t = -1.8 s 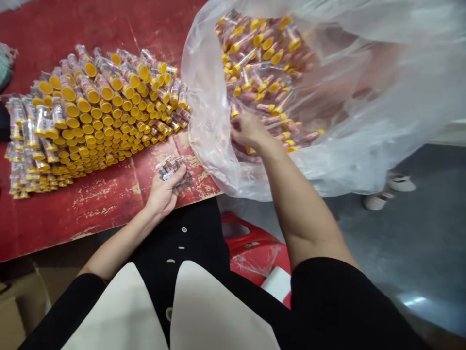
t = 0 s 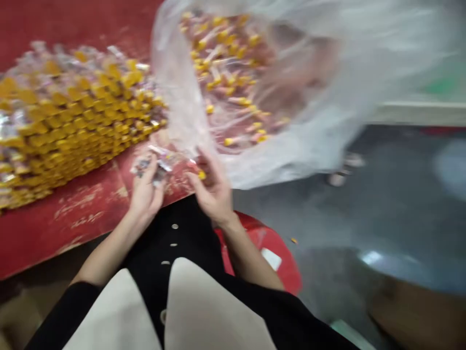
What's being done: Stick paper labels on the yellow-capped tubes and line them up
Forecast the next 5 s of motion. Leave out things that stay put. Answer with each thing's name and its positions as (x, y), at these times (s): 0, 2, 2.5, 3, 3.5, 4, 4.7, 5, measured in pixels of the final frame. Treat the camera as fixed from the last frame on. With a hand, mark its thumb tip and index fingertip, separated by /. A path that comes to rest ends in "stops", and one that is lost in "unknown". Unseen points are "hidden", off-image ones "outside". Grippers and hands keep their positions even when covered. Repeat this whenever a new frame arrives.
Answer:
bunch of printed labels: (149, 167) (148, 174) (146, 171) (150, 172) (155, 170) (168, 164) (159, 174) (149, 172)
yellow-capped clear tube: (194, 169) hidden (181, 173) (204, 168) (198, 176) (196, 170) (178, 172) (166, 170)
left hand: (152, 158)/(150, 158) (155, 164)/(155, 164) (157, 161)/(152, 162) (154, 158)/(154, 165) (161, 161)/(159, 167) (188, 158)/(178, 153) (181, 178)/(172, 160) (170, 174)/(165, 168)

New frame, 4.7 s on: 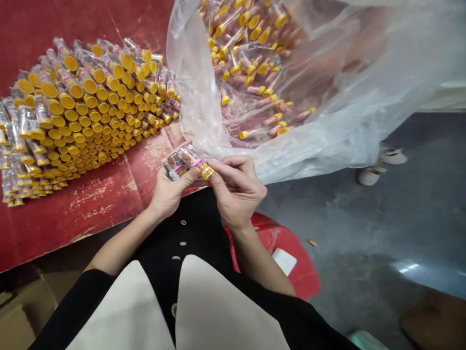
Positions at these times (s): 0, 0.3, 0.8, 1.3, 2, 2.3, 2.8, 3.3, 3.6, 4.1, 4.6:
bunch of printed labels: (177, 164) (167, 162) (127, 167) (154, 160) (148, 168) (152, 168) (156, 171) (159, 172) (161, 170) (155, 170) (140, 166)
yellow-capped clear tube: (197, 162) (185, 160) (105, 60) hidden hidden hidden hidden hidden hidden hidden hidden
yellow-capped clear tube: hidden hidden hidden hidden (178, 162) (185, 159) (189, 176) (190, 172) (179, 162) (173, 158) (114, 64)
left hand: (201, 169)/(191, 151) (189, 164)/(183, 159) (133, 154)/(134, 148) (155, 147)/(162, 147) (155, 153)/(153, 156) (150, 150)/(153, 151) (156, 152)/(159, 155) (168, 157)/(167, 158) (180, 165)/(173, 158) (177, 164)/(167, 153) (144, 151)/(144, 142)
right hand: (210, 173)/(210, 160) (199, 170)/(197, 158) (125, 69)/(118, 61) (241, 92)/(252, 99) (158, 160)/(169, 165) (179, 169)/(178, 148) (189, 183)/(188, 172) (194, 182)/(189, 165) (191, 177)/(187, 158) (183, 166)/(183, 158) (128, 69)/(127, 67)

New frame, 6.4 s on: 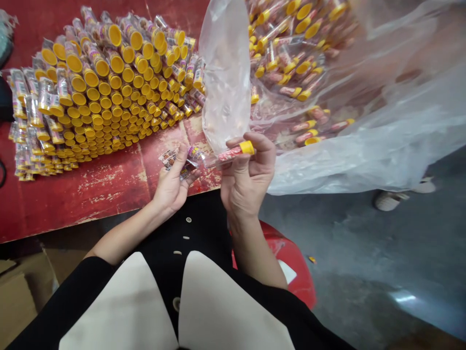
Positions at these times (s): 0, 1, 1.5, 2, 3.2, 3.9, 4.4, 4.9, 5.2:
bunch of printed labels: (180, 161) (180, 147) (200, 144) (195, 156) (145, 158) (173, 155) (166, 157) (173, 161) (168, 157)
yellow-capped clear tube: (232, 153) (197, 155) (216, 153) (217, 153) hidden hidden hidden hidden hidden
yellow-capped clear tube: hidden hidden hidden hidden hidden (216, 152) (213, 168) (210, 169) (202, 162)
left hand: (187, 146)/(188, 153) (195, 130)/(196, 139) (212, 130)/(212, 132) (218, 149)/(216, 156) (154, 146)/(154, 146) (183, 144)/(180, 144) (174, 138)/(173, 147) (183, 144)/(183, 153) (187, 148)/(181, 147)
right hand: (235, 156)/(239, 135) (210, 172)/(204, 169) (220, 165)/(213, 157) (228, 164)/(228, 152) (240, 65)/(235, 59) (187, 153)/(189, 153) (206, 173)/(208, 154) (206, 177)/(212, 166) (214, 182)/(210, 160)

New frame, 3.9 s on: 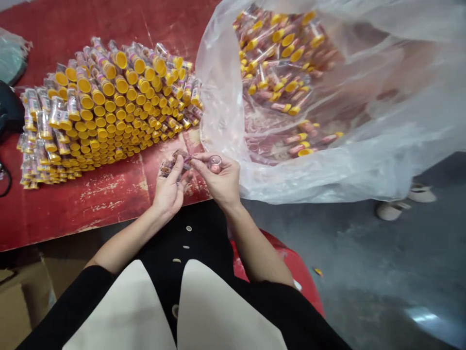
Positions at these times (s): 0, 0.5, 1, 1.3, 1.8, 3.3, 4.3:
bunch of printed labels: (175, 166) (169, 168) (175, 172) (170, 168) (172, 172) (157, 172) (178, 167)
yellow-capped clear tube: (215, 164) (212, 179) (209, 180) (202, 173) (196, 176) hidden hidden
left hand: (184, 156)/(182, 157) (175, 151)/(175, 159) (184, 156)/(184, 165) (188, 161)/(182, 159) (195, 170)/(190, 167) (158, 158)/(158, 159) (183, 159)/(178, 163)
right hand: (187, 164)/(189, 165) (205, 183)/(207, 166) (206, 187)/(211, 178) (213, 192)/(209, 173) (208, 190)/(206, 174) (248, 119)/(243, 118) (186, 164)/(193, 172)

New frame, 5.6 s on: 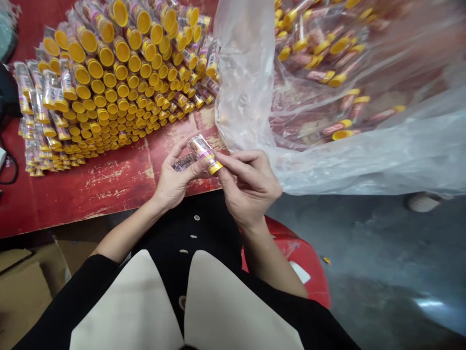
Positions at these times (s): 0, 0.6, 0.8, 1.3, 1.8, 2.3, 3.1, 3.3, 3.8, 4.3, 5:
bunch of printed labels: (185, 163) (149, 156) (134, 159) (142, 161) (185, 155) (182, 156) (187, 158) (179, 157) (187, 160) (191, 162) (193, 163)
yellow-capped clear tube: (206, 155) (166, 134) (82, 57) hidden hidden hidden hidden hidden hidden hidden hidden
yellow-capped clear tube: hidden hidden hidden hidden (322, 95) (199, 180) (226, 158) (215, 154) (226, 155) (231, 161) (230, 164)
left hand: (213, 159)/(197, 134) (161, 138)/(153, 121) (126, 142)/(127, 132) (139, 145)/(140, 135) (181, 128)/(190, 111) (186, 156)/(189, 156) (185, 157)/(184, 160) (164, 152)/(172, 159) (173, 154)/(179, 162) (176, 155)/(181, 161) (180, 154)/(184, 161)
right hand: (220, 169)/(218, 154) (180, 144)/(175, 131) (103, 66)/(99, 55) (231, 98)/(221, 84) (286, 104)/(300, 111) (200, 176)/(193, 177) (201, 145)/(204, 158) (222, 145)/(209, 145) (220, 165)/(230, 142) (225, 169)/(246, 146) (224, 174)/(244, 162)

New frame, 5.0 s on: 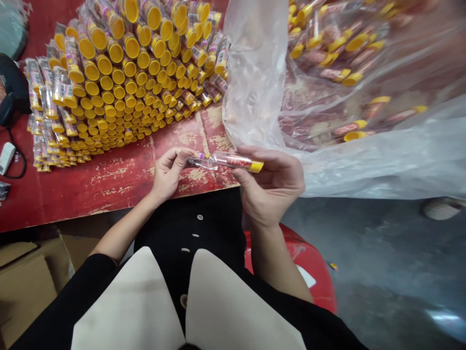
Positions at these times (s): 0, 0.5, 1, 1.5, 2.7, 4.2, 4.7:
large translucent plastic bag of tubes: (349, 97) (349, 97) (349, 97) (349, 97) (349, 97) outside outside
bunch of printed labels: (199, 160) (199, 163) (194, 149) (204, 158) hidden hidden hidden
yellow-capped clear tube: (237, 162) (238, 171) (213, 171) (206, 161) (45, 25) hidden hidden
left hand: (187, 151)/(190, 158) (186, 151)/(189, 160) (204, 162)/(190, 140) (213, 177)/(196, 138) (56, 63)/(35, 20) (272, 114)/(263, 85) (267, 100)/(263, 82)
right hand: (231, 172)/(252, 160) (233, 181)/(255, 166) (221, 185)/(224, 165) (216, 173)/(221, 166) (328, 140)/(367, 106) unknown

